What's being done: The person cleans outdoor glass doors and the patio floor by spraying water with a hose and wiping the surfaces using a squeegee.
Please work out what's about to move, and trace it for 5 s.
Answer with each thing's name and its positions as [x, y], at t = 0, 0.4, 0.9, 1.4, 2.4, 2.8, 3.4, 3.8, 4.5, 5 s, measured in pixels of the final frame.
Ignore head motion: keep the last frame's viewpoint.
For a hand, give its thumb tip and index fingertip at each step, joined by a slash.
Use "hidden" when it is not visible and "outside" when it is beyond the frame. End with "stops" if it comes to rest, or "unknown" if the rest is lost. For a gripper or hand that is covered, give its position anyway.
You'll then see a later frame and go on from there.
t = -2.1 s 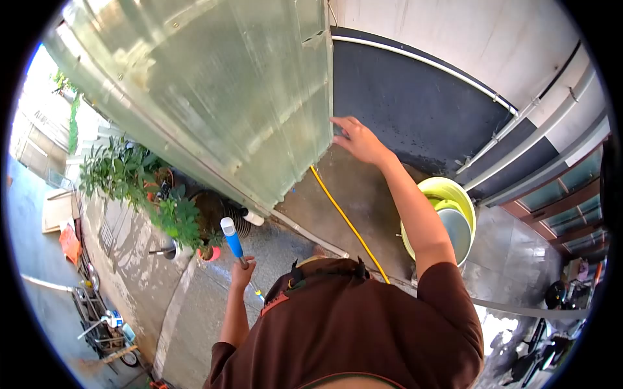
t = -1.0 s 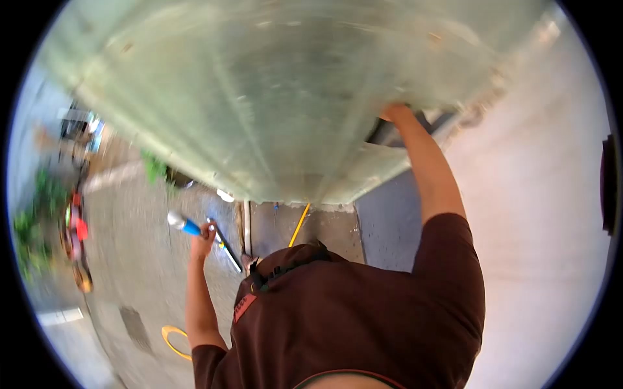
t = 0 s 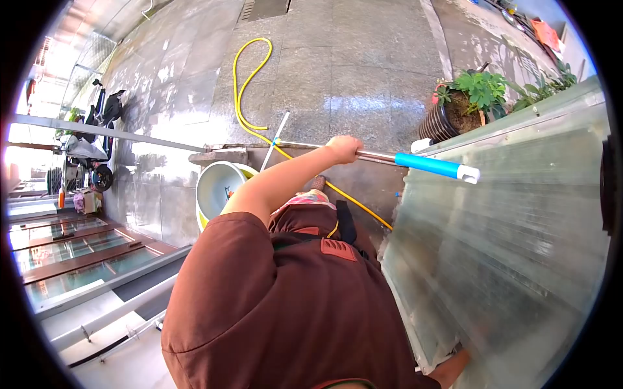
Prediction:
long-handled squeegee with blue grip: [365, 155] [356, 152] [324, 99] [306, 66] [258, 17] [248, 4] [198, 14] [208, 21] [233, 44] [235, 46]
yellow garden hose: [239, 115] [239, 115] [239, 115] [239, 115] [239, 115] [239, 115] [239, 115] [239, 115] [239, 115] [245, 91]
left hand: [355, 156]/[355, 153] [352, 154]/[351, 153] [317, 106]/[317, 105] [298, 75]/[298, 75] [281, 28]/[276, 22] [251, 66]/[247, 70] [225, 34]/[223, 38] [224, 44]/[223, 51] [243, 69]/[242, 75] [246, 77]/[245, 81]
right hand: [486, 320]/[490, 317] [475, 333]/[478, 330] [461, 344]/[463, 344] [474, 277]/[491, 267] [302, 5]/[296, 2] outside [227, 5]/[223, 6] [242, 4]/[240, 3] [249, 34]/[251, 36] [249, 36]/[251, 39]

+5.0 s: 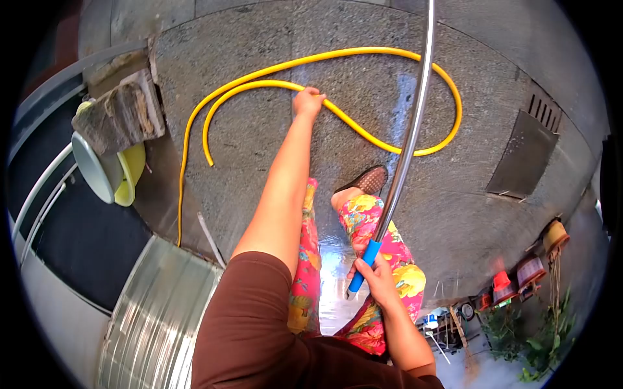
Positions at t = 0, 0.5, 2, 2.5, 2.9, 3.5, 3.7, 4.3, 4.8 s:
long-handled squeegee with blue grip: [414, 126] [423, 122] hidden hidden hidden hidden hidden hidden [574, 291]
left hand: [324, 97]/[315, 91] [297, 76]/[281, 75] unknown

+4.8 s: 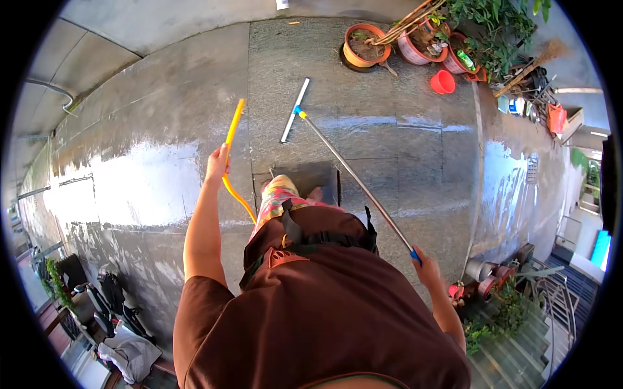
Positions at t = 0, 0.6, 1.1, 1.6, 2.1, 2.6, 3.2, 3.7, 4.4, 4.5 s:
long-handled squeegee with blue grip: [356, 181] [373, 126] [372, 64] [424, 87] [416, 79] [442, 126] [452, 131] [503, 157] [488, 147] [494, 155]
yellow garden hose: [237, 196] [306, 129] [327, 104] [386, 121] [414, 143] [423, 174] [444, 190] [460, 216] [482, 186] [483, 186]
left hand: [226, 145]/[232, 147] [305, 79]/[307, 86] [323, 64]/[324, 69] [363, 68]/[363, 76] [399, 100]/[393, 97] [412, 136]/[407, 130] [436, 153]/[430, 148] [468, 159]/[464, 153] [481, 155]/[476, 149] [483, 154]/[478, 148]
right hand: [413, 258]/[414, 243] [431, 193]/[430, 181] [425, 117]/[422, 108] [481, 128]/[475, 123] [464, 115]/[458, 107] [489, 160]/[484, 152] [488, 159]/[484, 151] [540, 182]/[538, 174] [516, 174]/[514, 166] [524, 188]/[523, 179]

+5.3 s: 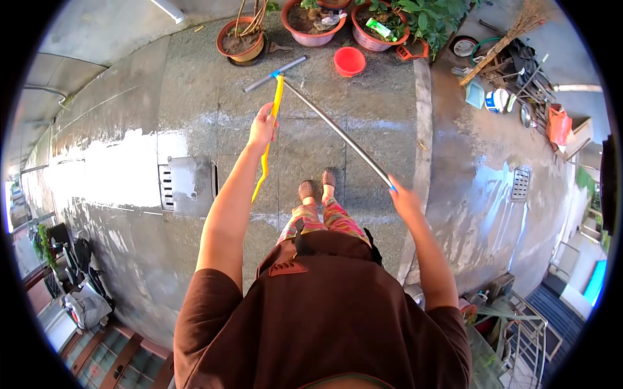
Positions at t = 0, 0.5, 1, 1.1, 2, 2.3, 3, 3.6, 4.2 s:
long-handled squeegee with blue grip: [340, 131] [346, 152] [343, 111] [342, 106] [318, 98] [321, 109] [319, 110] stops
yellow garden hose: [265, 172] [269, 157] [271, 142] [269, 145] [256, 115] [254, 115] [258, 116] [261, 115] [264, 115]
left hand: [273, 114]/[273, 104] [275, 94]/[275, 91] [273, 90]/[272, 83] [274, 86]/[272, 76] [266, 60]/[267, 59] [267, 62]/[264, 63] [259, 64]/[258, 65] stops
right hand: [392, 194]/[392, 178] [393, 239]/[397, 222] [397, 184]/[397, 165] [399, 179]/[399, 159] [378, 184]/[380, 163] [384, 196]/[387, 176] [376, 196]/[380, 177] [372, 197]/[377, 179] [369, 197]/[374, 178]

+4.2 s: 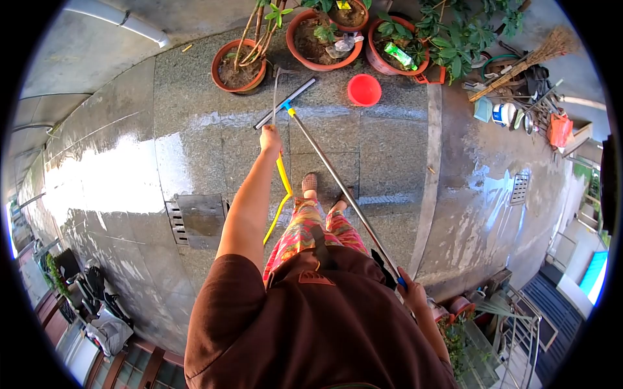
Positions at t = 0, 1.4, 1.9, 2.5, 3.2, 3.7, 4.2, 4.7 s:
long-handled squeegee with blue grip: [346, 193] [389, 240] [385, 244] [409, 255] [409, 262] [415, 263] [408, 293] [428, 266]
yellow garden hose: [290, 194] [303, 242] [322, 275] [333, 261] [345, 258] [351, 262] [351, 266] [332, 291]
left hand: [273, 126]/[273, 126] [304, 185]/[302, 183] [335, 224]/[334, 220] [360, 216]/[355, 210] [375, 208]/[372, 203] [390, 224]/[388, 220] [391, 231]/[389, 227] [351, 253]/[349, 251]
right hand: [396, 286]/[402, 268] [421, 302]/[423, 290] [405, 286]/[407, 275] [409, 316]/[414, 307] [400, 322]/[406, 312] [397, 318]/[404, 310] [383, 347]/[391, 340] [413, 309]/[419, 301]

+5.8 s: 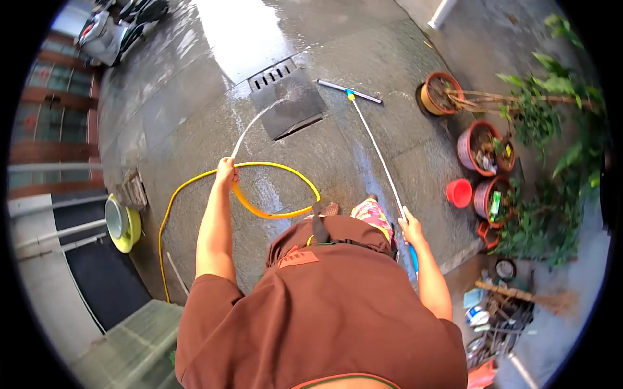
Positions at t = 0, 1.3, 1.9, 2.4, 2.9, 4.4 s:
long-handled squeegee with blue grip: [383, 163] [242, 35] [194, 19] [160, 29] [140, 36] [72, 73]
yellow garden hose: [273, 217] [199, 103] [183, 75] [156, 64] [127, 66] [77, 86]
left hand: [232, 157]/[234, 159] [172, 111]/[175, 113] [150, 80]/[153, 82] [134, 75]/[137, 76] [110, 77]/[112, 77] [60, 102]/[61, 103]
right hand: [400, 220]/[406, 206] [281, 29]/[277, 28] [216, 9]/[214, 11] [177, 16]/[177, 18] [156, 17]/[157, 18] [87, 55]/[85, 56]

